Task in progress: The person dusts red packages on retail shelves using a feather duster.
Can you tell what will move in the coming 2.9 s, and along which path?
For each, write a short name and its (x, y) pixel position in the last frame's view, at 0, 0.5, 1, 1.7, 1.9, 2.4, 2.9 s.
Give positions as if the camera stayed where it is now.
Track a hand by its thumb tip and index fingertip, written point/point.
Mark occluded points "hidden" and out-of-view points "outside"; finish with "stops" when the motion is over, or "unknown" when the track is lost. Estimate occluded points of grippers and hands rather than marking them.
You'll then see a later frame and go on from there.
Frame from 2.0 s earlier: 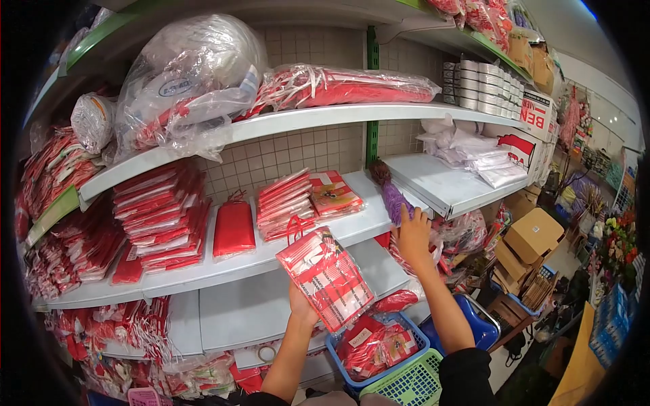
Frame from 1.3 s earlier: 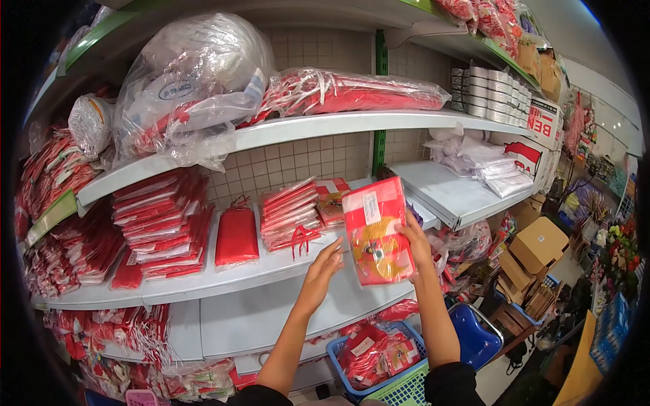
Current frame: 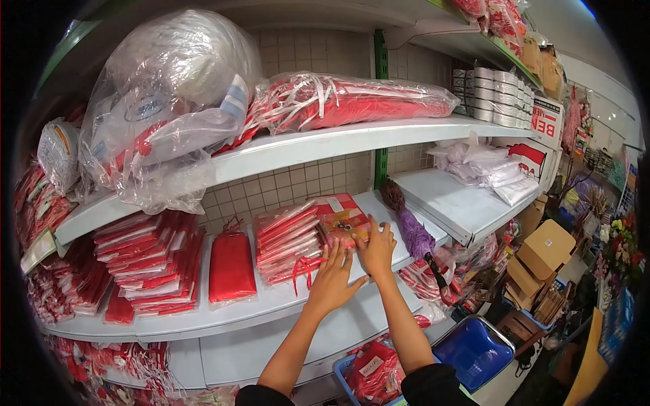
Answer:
left hand: (367, 278)/(348, 247) (368, 279)/(348, 249) (370, 285)/(374, 266) (390, 393)/(393, 383) (386, 392)/(389, 382) (379, 395)/(381, 387) (386, 389)/(386, 383)
right hand: (356, 235)/(367, 219) (359, 240)/(369, 225) (393, 319)/(395, 308) (401, 390)/(406, 379) (400, 385)/(407, 375) (402, 384)/(404, 379) (403, 383)/(407, 382)

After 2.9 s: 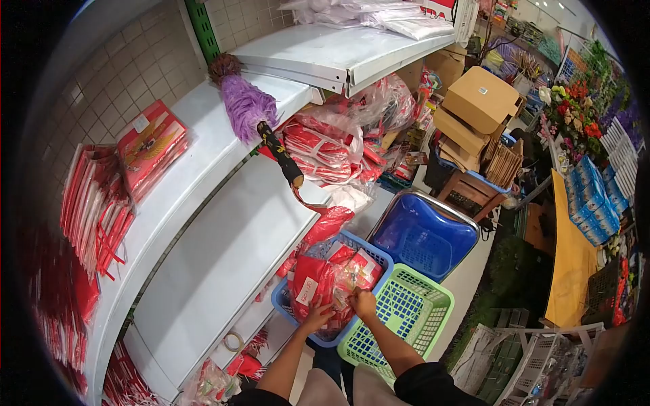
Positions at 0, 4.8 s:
brown feather duster with purple wrap: (247, 105) (267, 299)
right hand: (352, 298)/(356, 295) (310, 390)/(314, 369)

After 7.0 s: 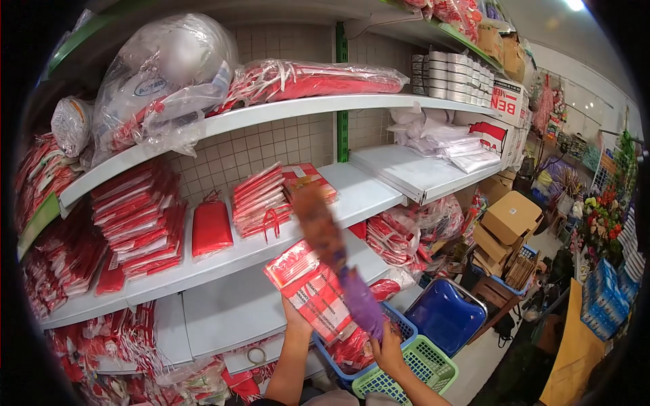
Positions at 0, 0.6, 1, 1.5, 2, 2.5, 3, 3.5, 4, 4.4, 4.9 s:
brown feather duster with purple wrap: (352, 287) (359, 299) (336, 324) (346, 285) (367, 195) (365, 189) stops
red and white packet with gold eagle emblem: (312, 290) (307, 279) (315, 268) (305, 281) (296, 270) (290, 271) (336, 250) (335, 213) (307, 180) stops
left hand: (285, 278)/(304, 269) (272, 268)/(293, 258) (279, 281)/(291, 271) (276, 271)/(296, 263) (264, 264)/(283, 253) (269, 260)/(287, 250) (303, 263)/(299, 249) (317, 235)/(306, 215) (322, 218)/(311, 192) (323, 219)/(306, 198) (321, 225)/(321, 208)
right hand: (371, 340)/(377, 323) (383, 346)/(385, 332) (379, 353)/(380, 338) (367, 334)/(371, 316) (377, 239)/(390, 218) (327, 235)/(333, 208) (355, 253)/(352, 228) (359, 208)/(359, 187) (324, 173)/(319, 161) (320, 177)/(314, 166) (327, 214)/(325, 200)

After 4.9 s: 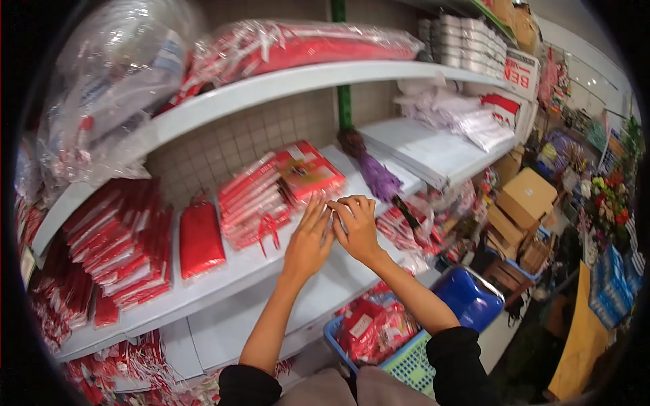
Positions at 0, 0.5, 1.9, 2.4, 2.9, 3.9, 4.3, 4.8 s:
brown feather duster with purple wrap: (377, 176) (377, 176) (377, 176) (377, 176) (377, 176) (321, 314) (306, 340) (266, 386)
red and white packet with gold eagle emblem: hidden (401, 321) (411, 318) (411, 310) (349, 305) (268, 326) (252, 350) (243, 357)
left hand: (330, 232)/(329, 210) (386, 326)/(389, 308) (383, 355)/(381, 341) (390, 304)/(400, 300) (310, 298)/(336, 282) (238, 326)/(256, 306) (224, 357)/(242, 336) (213, 373)/(228, 356)
right hand: (338, 217)/(334, 200) (401, 314)/(403, 306) (420, 324)/(418, 324) (435, 330)/(432, 332) (453, 270)/(447, 268) (355, 353)/(360, 335) (342, 380)/(351, 357) outside/(321, 388)

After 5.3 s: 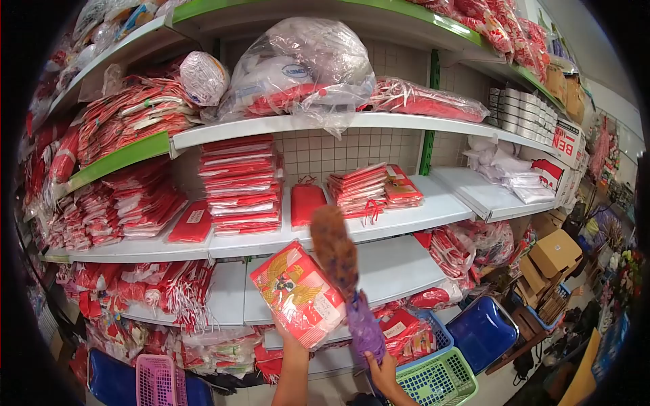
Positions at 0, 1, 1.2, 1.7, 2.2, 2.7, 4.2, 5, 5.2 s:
brown feather duster with purple wrap: (360, 315) (329, 322) (359, 320) (327, 326) (375, 287) (375, 259) (324, 344) (353, 298) (324, 331)
red and white packet with gold eagle emblem: (299, 294) (333, 300) (301, 301) (325, 301) (335, 304) (358, 306) (310, 297) (317, 312) (320, 301)
left hand: (270, 301)/(289, 283) (292, 308)/(315, 292) (276, 307)/(298, 289) (285, 304)/(303, 291) (296, 296)/(330, 286) (333, 295)/(338, 287) (277, 294)/(298, 280) (289, 302)/(310, 292) (281, 306)/(296, 297)
right hand: (360, 361)/(368, 350) (361, 353)/(372, 338) (365, 363)/(373, 349) (361, 357)/(372, 343) (380, 327)/(384, 319) (375, 319)/(375, 312) (362, 363)/(372, 345) (367, 342)/(377, 327) (364, 353)/(373, 335)

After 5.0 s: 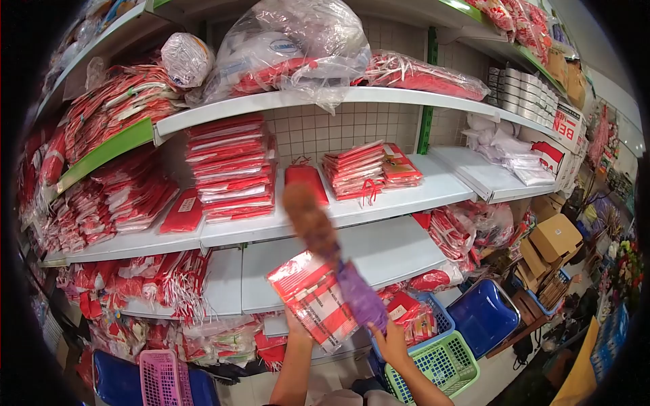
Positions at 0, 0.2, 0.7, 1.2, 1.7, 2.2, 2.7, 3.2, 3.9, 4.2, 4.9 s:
brown feather duster with purple wrap: (352, 284) (323, 320) (368, 281) (457, 180) (450, 178) stops
red and white packet with gold eagle emblem: (315, 300) (318, 288) (326, 282) (392, 229) (402, 210) (428, 181) (397, 157) (392, 163) stops
left hand: (285, 291)/(307, 279) (278, 294)/(293, 284) (301, 265)/(320, 253) (374, 206)/(393, 203) (395, 182)/(414, 185) (406, 176)/(402, 172) (411, 184)/(393, 167) (410, 184)/(391, 171) (410, 182)/(394, 169) (418, 245)/(417, 223) (401, 351)/(406, 333)
right hand: (368, 330)/(378, 314) (365, 342)/(374, 323) (389, 327)/(396, 309) (459, 222)/(471, 206) (437, 191)/(446, 171) (446, 179)/(444, 161) (405, 153)/(403, 144) (398, 161)/(398, 145) (417, 176)/(417, 166) (431, 249)/(429, 241) (416, 346)/(422, 339)

